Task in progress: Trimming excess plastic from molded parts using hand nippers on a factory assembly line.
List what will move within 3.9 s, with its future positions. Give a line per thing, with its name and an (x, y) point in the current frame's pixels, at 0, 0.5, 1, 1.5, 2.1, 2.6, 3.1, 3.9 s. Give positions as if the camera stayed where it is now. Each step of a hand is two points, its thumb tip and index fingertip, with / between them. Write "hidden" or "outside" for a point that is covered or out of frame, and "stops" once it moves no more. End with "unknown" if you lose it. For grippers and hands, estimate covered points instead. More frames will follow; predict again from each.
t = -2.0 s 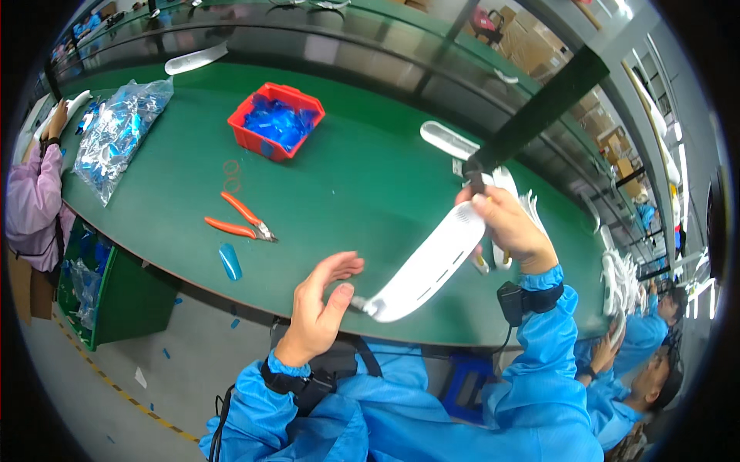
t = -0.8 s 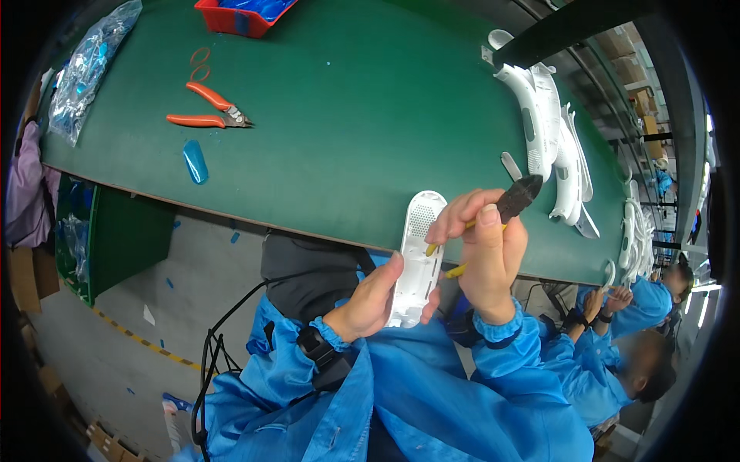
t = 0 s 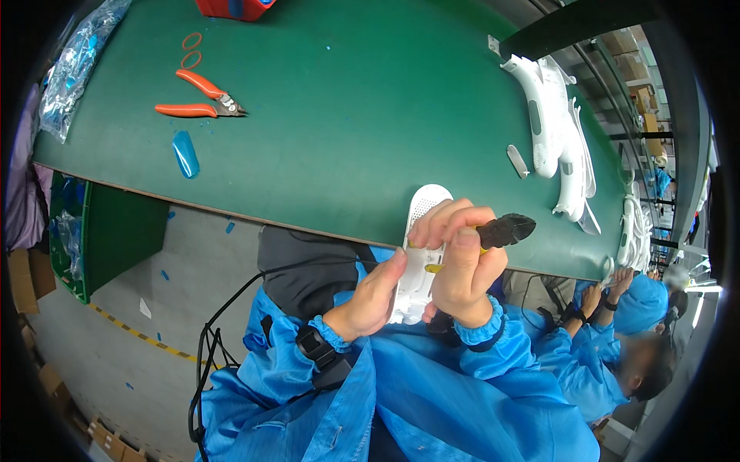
yellow-handled nippers: (488, 236) (520, 227) (508, 228) (508, 233) (505, 203) (525, 198) (489, 212) (497, 220)
white perforated plastic shell: (415, 256) (421, 254) (422, 252) (423, 253) (423, 253) (413, 215) (413, 211) (416, 210)
left hand: (393, 244)/(441, 259) (398, 246)/(445, 268) (399, 251)/(444, 272) (400, 251)/(445, 269) (417, 284)/(436, 269) (409, 272)/(412, 262) (409, 270)/(410, 260) (410, 268)/(412, 255)
right hand: (464, 226)/(448, 226) (504, 219)/(483, 221) (493, 219)/(472, 225) (487, 223)/(470, 225) (483, 195)/(466, 197) (513, 185)/(488, 194) (466, 213)/(444, 220) (474, 215)/(451, 219)

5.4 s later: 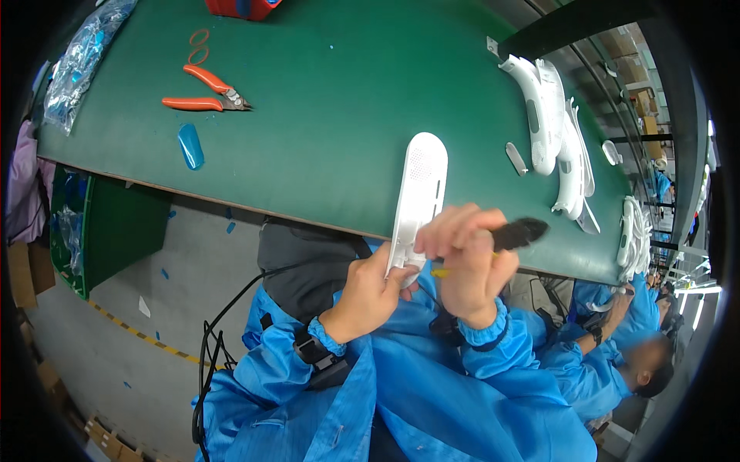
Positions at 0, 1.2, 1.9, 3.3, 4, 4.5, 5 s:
yellow-handled nippers: (502, 238) (505, 213) (482, 229) outside outside outside (472, 221)
white perforated plastic shell: (417, 208) (428, 205) (427, 200) outside hidden hidden (513, 22)
white perforated plastic shell: hidden hidden hidden outside outside outside (410, 151)
left hand: (410, 262)/(414, 248) (424, 268)/(433, 265) (422, 270)/(427, 260) (377, 163)/(380, 146) (374, 170)/(377, 157) (371, 159)/(375, 144) (362, 133)/(423, 144)
right hand: (475, 227)/(455, 230) (490, 206)/(464, 213) (458, 223)/(445, 224) outside outside outside (450, 225)/(441, 214)

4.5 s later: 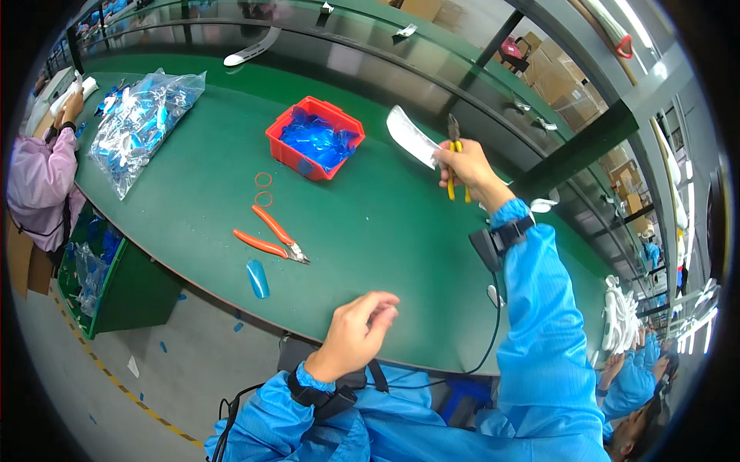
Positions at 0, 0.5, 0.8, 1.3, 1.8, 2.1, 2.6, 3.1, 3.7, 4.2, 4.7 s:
yellow-handled nippers: (456, 144) (457, 348) (486, 345) (491, 333) (469, 338) (478, 342) (472, 336) (483, 338) (462, 338) (486, 335) (479, 341)
white perforated plastic shell: (413, 137) (417, 307) (408, 336) (413, 368) stops
left hand: (390, 309)/(393, 299) (389, 296)/(425, 298) (380, 326)/(425, 331) (396, 365)/(427, 377) (395, 361)/(429, 380) stops
right hand: (435, 156)/(439, 155) (441, 352)/(435, 344) (486, 343)/(463, 348) (481, 333)/(463, 339) (458, 337)/(443, 344) (467, 339)/(451, 345) (460, 334)/(445, 341) (462, 331)/(447, 339) (455, 337)/(441, 343) (472, 334)/(458, 343) (467, 336)/(453, 345)

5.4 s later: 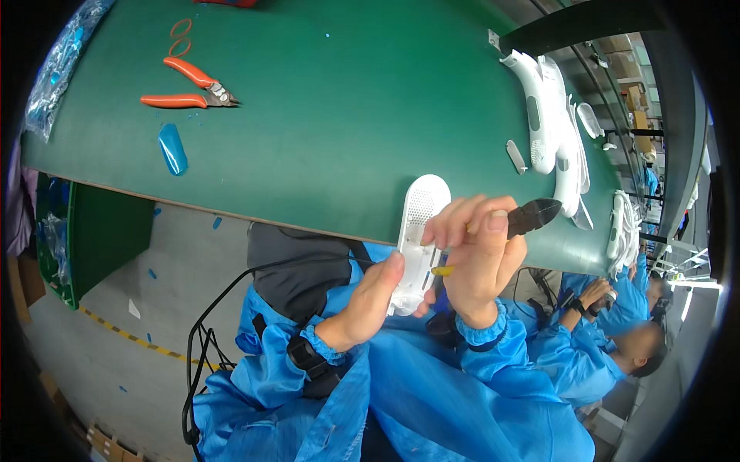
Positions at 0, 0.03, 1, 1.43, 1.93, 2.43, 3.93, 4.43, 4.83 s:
yellow-handled nippers: (515, 222) (514, 221) (510, 215) (509, 200) (526, 200) (505, 217) (509, 214) stops
white perforated plastic shell: (417, 246) (417, 246) (416, 249) (418, 248) (411, 211) (413, 209) stops
left hand: (387, 248)/(434, 274) (387, 248)/(434, 274) (391, 250)/(434, 273) (413, 282)/(429, 270) (405, 270)/(409, 255) stops
right hand: (497, 214)/(472, 225) (498, 214)/(472, 225) (492, 206)/(469, 212) (491, 192)/(470, 197) (515, 190)/(486, 205) (486, 212)/(461, 225) (495, 209)/(469, 224) (495, 216)/(467, 230) (502, 216)/(475, 231)

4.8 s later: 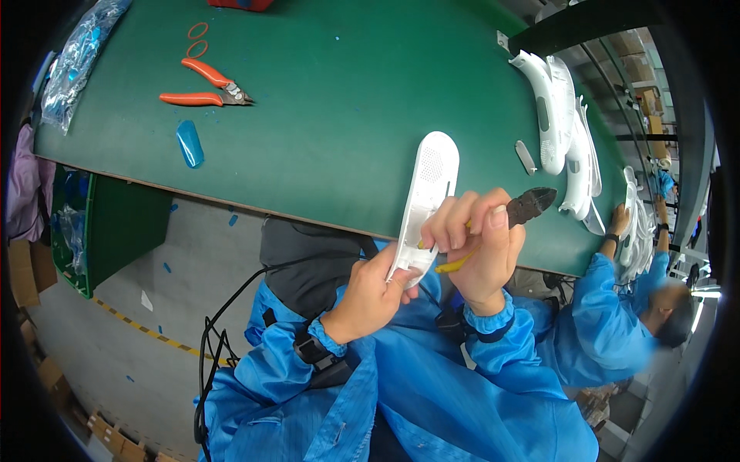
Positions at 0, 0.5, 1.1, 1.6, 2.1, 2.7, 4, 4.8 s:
yellow-handled nippers: (512, 213) (508, 222) (494, 234) (514, 207) (495, 234) (546, 218) hidden outside
white perforated plastic shell: (424, 206) (425, 208) (424, 210) (433, 204) (433, 202) (433, 205) outside outside
left hand: (410, 265)/(417, 254) (411, 266)/(417, 253) (414, 267)/(420, 258) (425, 264)/(437, 264) (422, 264)/(430, 262) (419, 271)/(431, 272) (349, 157)/(350, 135) (348, 163)/(351, 146)
right hand: (502, 210)/(477, 226) (491, 221)/(468, 234) (482, 225)/(461, 238) (499, 198)/(474, 213) (467, 221)/(452, 224) (502, 221)/(494, 207) (479, 3)/outside outside

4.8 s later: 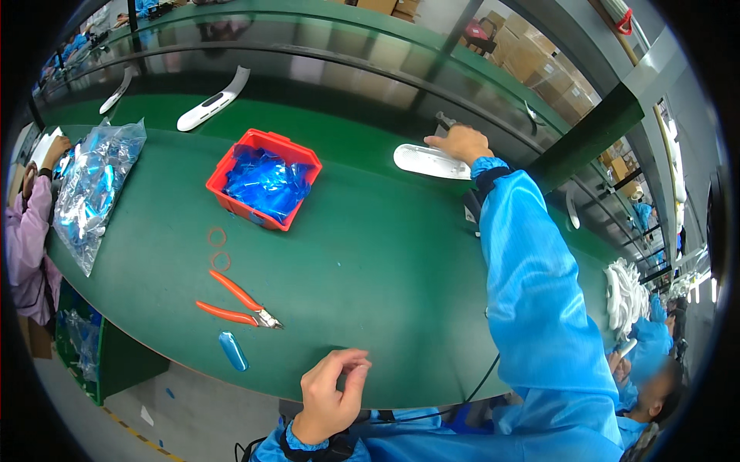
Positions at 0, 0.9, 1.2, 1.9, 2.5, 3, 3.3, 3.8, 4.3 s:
yellow-handled nippers: (446, 124) (479, 209) (472, 362) (475, 332) (464, 361) (455, 369) (458, 366) (458, 372) (472, 371)
white perforated plastic shell: hidden (406, 241) (431, 409) (419, 414) (409, 416) (403, 418) stops
left hand: (359, 365)/(360, 353) (341, 358)/(334, 331) (372, 383)/(392, 368) (387, 406)/(430, 407) (385, 408)/(428, 409) (386, 412)/(426, 416) (388, 413)/(426, 418) (387, 413)/(426, 422) (390, 412)/(427, 415)
right hand: (431, 142)/(451, 136) (463, 233)/(453, 189) (465, 359)/(471, 358) (487, 315)/(469, 335) (477, 364)/(445, 351) (444, 373)/(426, 377) (446, 369)/(428, 376) (443, 376)/(426, 379) (456, 374)/(440, 377)

